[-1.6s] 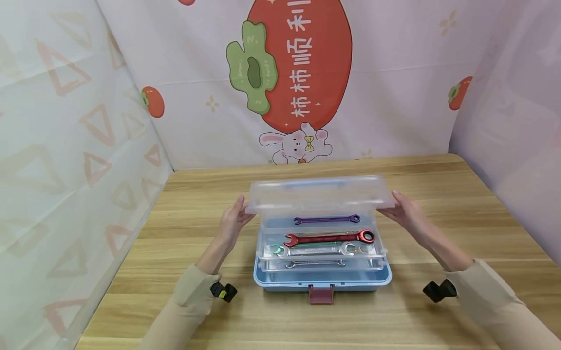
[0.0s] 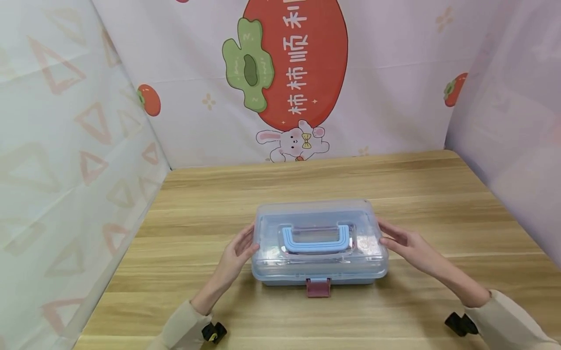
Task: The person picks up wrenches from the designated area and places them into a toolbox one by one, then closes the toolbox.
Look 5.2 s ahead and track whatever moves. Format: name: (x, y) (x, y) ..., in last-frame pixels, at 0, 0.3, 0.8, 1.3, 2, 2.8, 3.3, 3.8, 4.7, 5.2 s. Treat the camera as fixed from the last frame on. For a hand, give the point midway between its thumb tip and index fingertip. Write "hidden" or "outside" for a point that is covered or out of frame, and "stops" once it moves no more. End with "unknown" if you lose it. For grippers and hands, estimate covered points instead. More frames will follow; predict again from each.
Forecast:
right hand: (380, 231) (376, 232) (343, 266) (324, 284) (315, 283) (325, 284) (328, 285) (324, 282) stops

